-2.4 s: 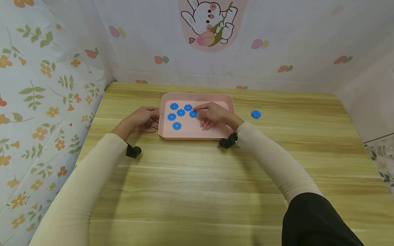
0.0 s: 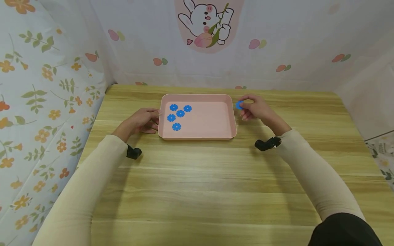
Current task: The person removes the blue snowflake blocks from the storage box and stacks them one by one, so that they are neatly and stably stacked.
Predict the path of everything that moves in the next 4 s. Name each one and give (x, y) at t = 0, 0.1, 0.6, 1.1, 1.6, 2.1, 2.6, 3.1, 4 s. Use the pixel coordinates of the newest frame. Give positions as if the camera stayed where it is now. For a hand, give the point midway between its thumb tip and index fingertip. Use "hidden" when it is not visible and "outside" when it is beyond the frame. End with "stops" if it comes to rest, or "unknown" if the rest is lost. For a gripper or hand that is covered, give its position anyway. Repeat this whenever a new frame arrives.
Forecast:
blue snowflake block: (239, 105) (242, 105) (254, 108) (255, 113) stops
right hand: (241, 102) (245, 102) (257, 104) (259, 108) (259, 109) (259, 108) (256, 97) (233, 91) (202, 97)

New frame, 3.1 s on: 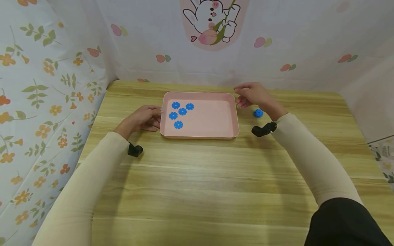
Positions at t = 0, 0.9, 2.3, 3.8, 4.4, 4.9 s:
blue snowflake block: (190, 107) (190, 107) (191, 107) (204, 103) (217, 101) (227, 103)
right hand: (237, 89) (204, 96) (191, 108) (205, 102) (218, 100) (229, 100)

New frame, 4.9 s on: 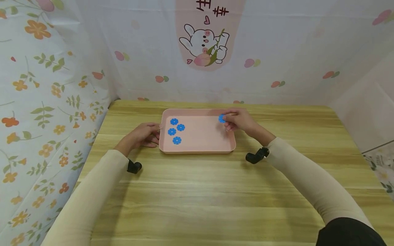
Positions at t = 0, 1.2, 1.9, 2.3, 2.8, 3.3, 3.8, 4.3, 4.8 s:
blue snowflake block: (222, 118) (253, 121) (253, 125) stops
right hand: (224, 116) (256, 118) (258, 122) (258, 123) (260, 121) (251, 107) (234, 100) (217, 102) (203, 108)

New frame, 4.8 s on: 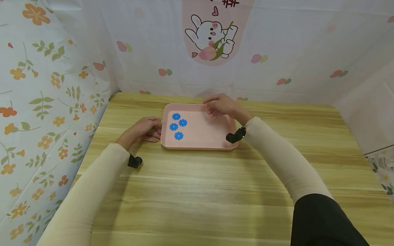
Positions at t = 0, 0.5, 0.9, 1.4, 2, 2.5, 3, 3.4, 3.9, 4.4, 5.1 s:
blue snowflake block: (183, 123) (183, 123) (183, 123) (183, 123) (183, 123) (183, 124) (187, 124) (189, 124) (189, 124) (192, 123) (202, 115)
right hand: (207, 104) (197, 111) (189, 117) (187, 121) (185, 122) (185, 123) (190, 124) (192, 123) (192, 123) (193, 123) (203, 117)

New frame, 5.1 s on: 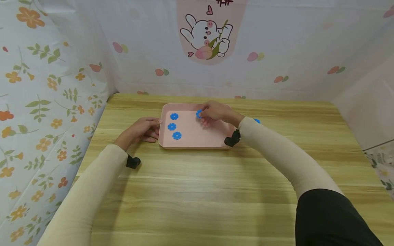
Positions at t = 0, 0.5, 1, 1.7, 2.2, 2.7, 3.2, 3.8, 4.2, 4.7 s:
blue snowflake block: (199, 114) (214, 113) (232, 111) (252, 113) (256, 118) (255, 121) stops
right hand: (200, 116) (214, 113) (232, 108) (253, 111) (260, 115) (259, 118) (259, 118) (263, 111) (253, 102) (234, 100)

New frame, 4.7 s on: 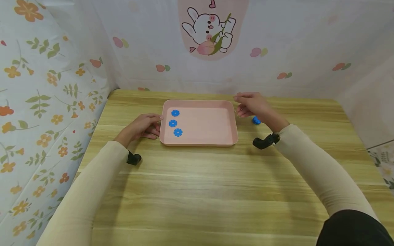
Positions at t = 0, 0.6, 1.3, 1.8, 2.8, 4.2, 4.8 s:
blue snowflake block: (178, 133) (178, 133) (178, 133) (178, 133) (178, 132) (193, 119) (215, 109)
right hand: (236, 97) (215, 101) (194, 112) (186, 122) (178, 132) (193, 119) (216, 106)

